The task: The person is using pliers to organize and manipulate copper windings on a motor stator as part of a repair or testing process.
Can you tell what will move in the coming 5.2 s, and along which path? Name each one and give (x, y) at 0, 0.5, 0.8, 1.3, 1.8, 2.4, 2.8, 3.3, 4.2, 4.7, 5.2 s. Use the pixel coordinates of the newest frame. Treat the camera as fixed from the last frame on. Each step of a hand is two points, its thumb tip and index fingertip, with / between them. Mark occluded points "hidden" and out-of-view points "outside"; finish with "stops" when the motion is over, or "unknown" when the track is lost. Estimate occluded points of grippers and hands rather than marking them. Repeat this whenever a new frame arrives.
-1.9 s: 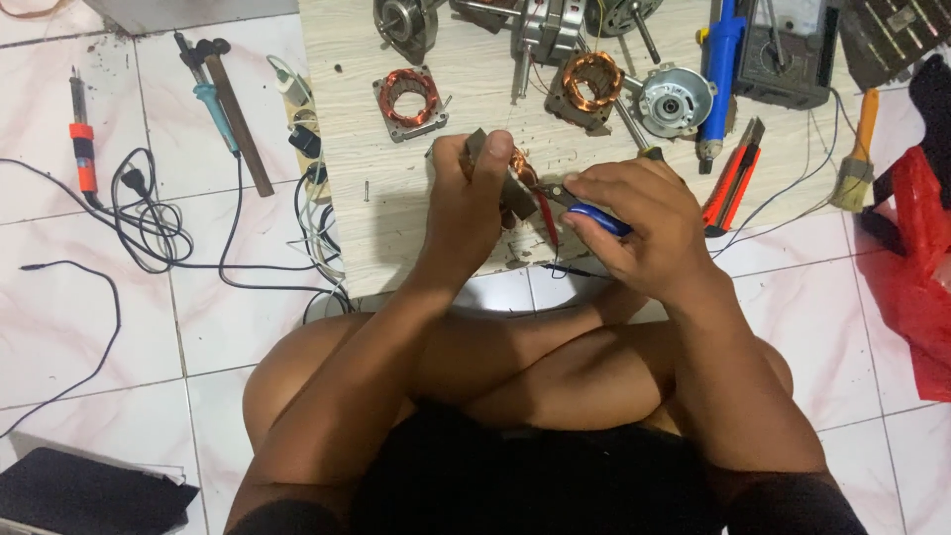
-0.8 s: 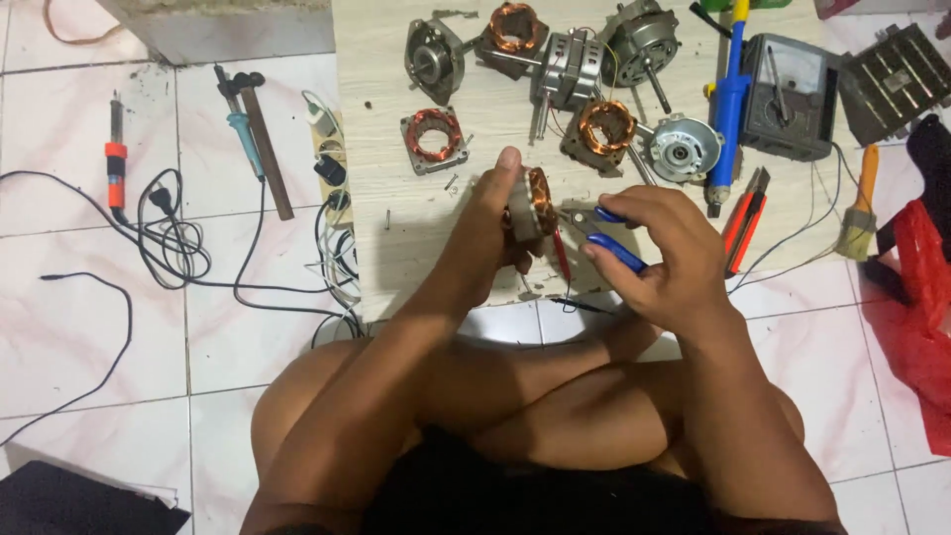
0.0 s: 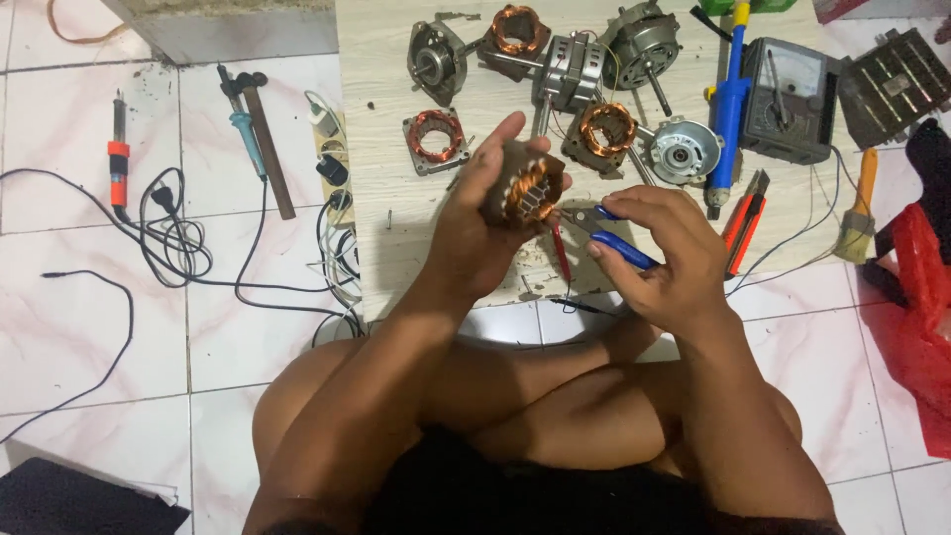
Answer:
copper-wound motor stator: (525, 187) (528, 197) (529, 196) (531, 198) (519, 190) (523, 190) (524, 189) (530, 193) (525, 190) (535, 195) (552, 209)
blue-handled cutting pliers: (606, 233) (594, 243) (587, 242) (582, 242) (586, 240) (585, 239) (587, 241) (587, 241) (592, 242) (585, 240) (604, 264)
left hand: (488, 145)/(517, 117) (491, 161)/(531, 129) (493, 160)/(534, 131) (492, 161)/(534, 130) (475, 156)/(518, 124) (481, 155)/(523, 124) (477, 157)/(521, 126) (488, 166)/(528, 132) (479, 162)/(521, 128) (499, 174)/(533, 139) (546, 188)/(568, 155)
right hand: (592, 237)/(609, 202) (580, 247)/(590, 214) (571, 246)/(580, 217) (575, 245)/(579, 222) (571, 243)/(582, 212) (572, 243)/(582, 214) (574, 245)/(581, 216) (572, 243)/(579, 217) (581, 243)/(589, 215) (572, 244)/(577, 219) (581, 277)/(586, 249)

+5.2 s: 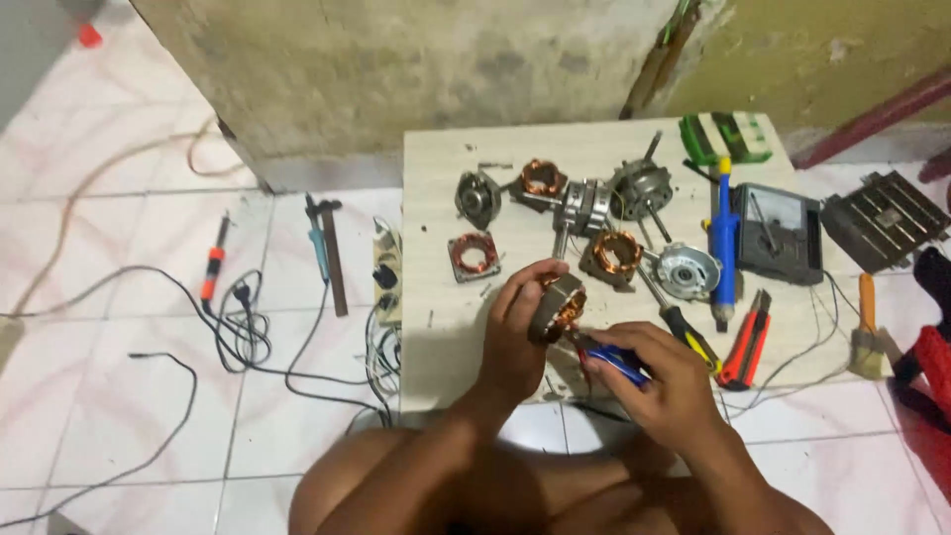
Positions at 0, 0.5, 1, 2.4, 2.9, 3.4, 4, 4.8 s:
copper-wound motor stator: (557, 308) (529, 266) (537, 271) (550, 284) (541, 289) (531, 294) (529, 330) (554, 284)
blue-handled cutting pliers: (609, 355) (618, 328) (613, 312) (612, 309) (643, 299) (672, 322) (665, 341) (660, 311)
left hand: (549, 291)/(568, 264) (487, 250)/(534, 249) (494, 249)/(542, 246) (507, 262)/(557, 273) (511, 257)/(556, 273) (509, 286)/(536, 271) (493, 332)/(520, 285) (512, 220)/(535, 214)
right hand: (590, 368)/(592, 342) (601, 330)/(612, 301) (597, 312)/(611, 284) (599, 308)/(605, 285) (624, 298)/(638, 274) (644, 317)/(667, 295) (633, 337)/(657, 309) (660, 227)/(691, 208)

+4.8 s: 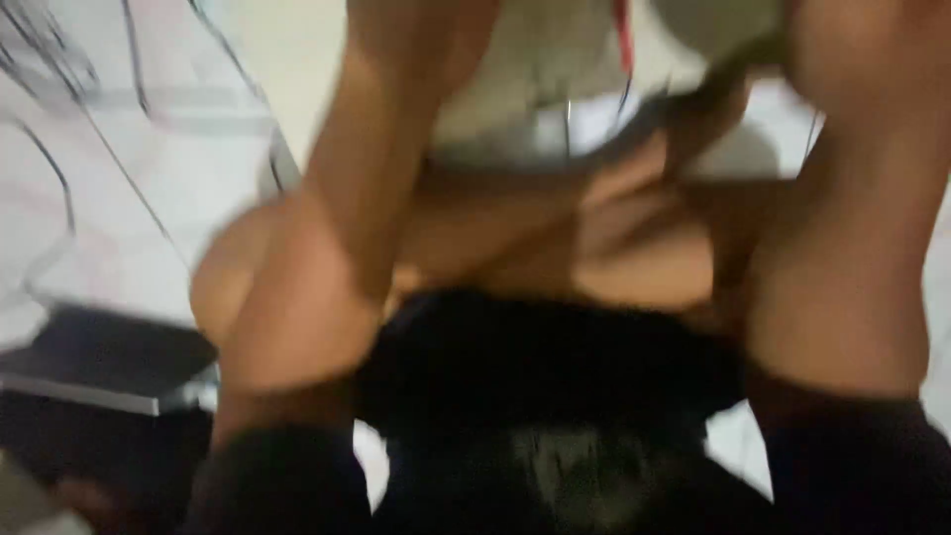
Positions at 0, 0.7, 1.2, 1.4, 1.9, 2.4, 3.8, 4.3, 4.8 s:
copper-wound motor stator: (542, 150) (576, 71) (669, 62) (503, 105) (508, 107) (517, 118) (513, 133) (517, 136) (521, 138)
blue-handled cutting pliers: (722, 196) (714, 143) (842, 99) (631, 144) (621, 149) (621, 162) (623, 151) stops
left hand: (460, 33)/(503, 15) (552, 72)/(551, 43) (688, 129)/(673, 93) (509, 137)/(501, 111) (452, 83)/(478, 72) (478, 95)/(487, 77) (460, 89)/(494, 134) (467, 89)/(512, 127) (475, 85)/(498, 126)
right hand: (731, 10)/outside (670, 156)/(714, 104) (633, 145)/(658, 88) (601, 159)/(625, 107) (603, 157)/(624, 110) (600, 163)/(608, 121) (596, 154)/(613, 106) (593, 159)/(607, 112) (603, 150)/(611, 117)

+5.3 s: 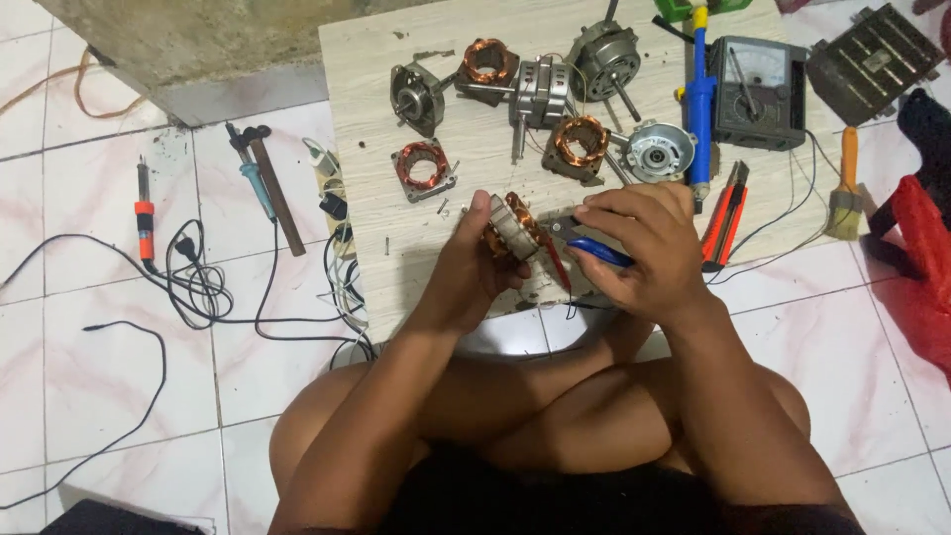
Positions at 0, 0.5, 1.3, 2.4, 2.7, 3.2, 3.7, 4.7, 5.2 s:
blue-handled cutting pliers: (588, 239) (587, 226) (584, 243) (569, 242) (567, 240) (565, 244) (562, 239) (560, 246) (558, 246)
left hand: (478, 190)/(519, 217) (480, 190)/(516, 221) (483, 204)/(517, 205) (480, 186)/(519, 193) (508, 222)/(508, 184) (513, 248)/(505, 191) (516, 235)/(508, 195) (497, 212)/(508, 194) (507, 217)/(512, 199)
right hand: (568, 240)/(574, 210) (571, 231)/(579, 203) (567, 251)/(574, 221) (557, 244)/(557, 218) (550, 240)/(556, 212) (550, 247)/(551, 218) (547, 246)/(548, 215) (547, 252)/(547, 228) (547, 256)/(544, 227)

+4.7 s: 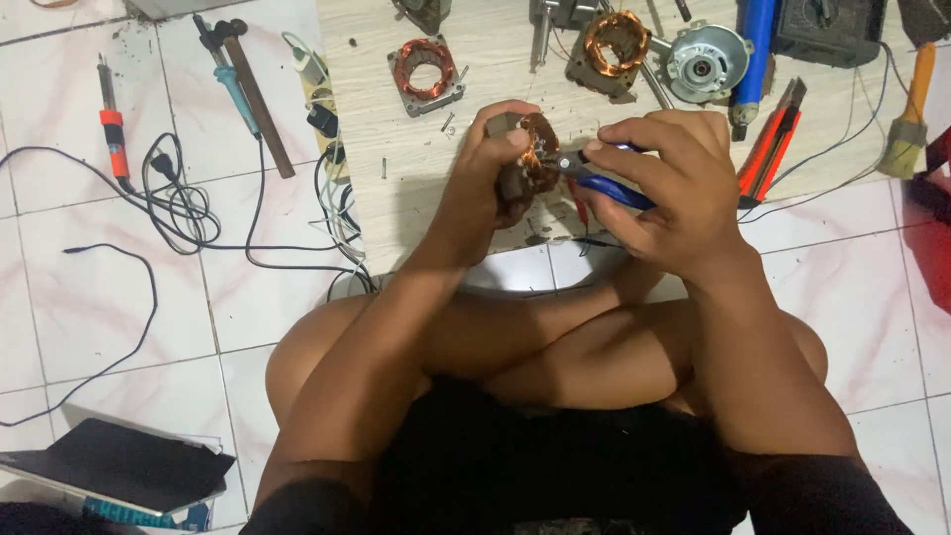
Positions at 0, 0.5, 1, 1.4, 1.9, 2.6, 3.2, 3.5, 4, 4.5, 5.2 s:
copper-wound motor stator: (523, 155) (527, 158) (524, 158) (525, 166) (532, 173) (518, 133) (522, 128) (527, 126) (528, 130) (530, 139) (505, 124)
blue-handled cutting pliers: (599, 174) (596, 174) (600, 170) (598, 172) (586, 178) (611, 163) (610, 162) (612, 157) (612, 165) (608, 172) (605, 171)
left hand: (525, 127)/(536, 104) (535, 134)/(539, 112) (531, 132)/(536, 111) (536, 135)/(543, 119) (535, 129)/(547, 124) (515, 127)/(500, 73) (530, 134)/(494, 89) (536, 133)/(496, 87) (536, 147)/(496, 88) (555, 164)/(515, 90) (540, 151)/(475, 76)
right hand: (581, 181)/(585, 150) (581, 185)/(581, 149) (583, 178)/(584, 147) (575, 179)/(581, 151) (574, 176)/(579, 157) (584, 170)/(604, 127) (590, 166)/(605, 121) (593, 165)/(605, 121) (598, 167)/(602, 129) (589, 179)/(599, 139) (589, 181)/(597, 142)

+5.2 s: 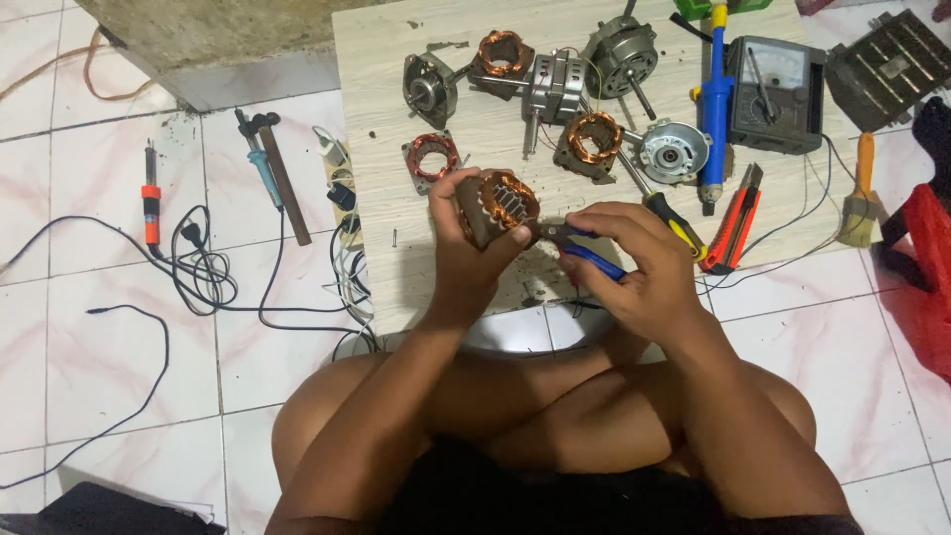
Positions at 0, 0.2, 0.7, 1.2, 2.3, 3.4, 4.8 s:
left hand: (527, 230)/(473, 172) (534, 233)/(469, 174) (533, 231)/(464, 179) (535, 229)/(465, 180) (544, 236)/(476, 185) (541, 237)/(475, 187) (545, 251)/(485, 186)
right hand: (570, 253)/(574, 222) (568, 254)/(569, 222) (573, 259)/(564, 228) (573, 253)/(566, 231) (572, 263)/(564, 237) (574, 265)/(567, 241) (573, 258)/(570, 230)

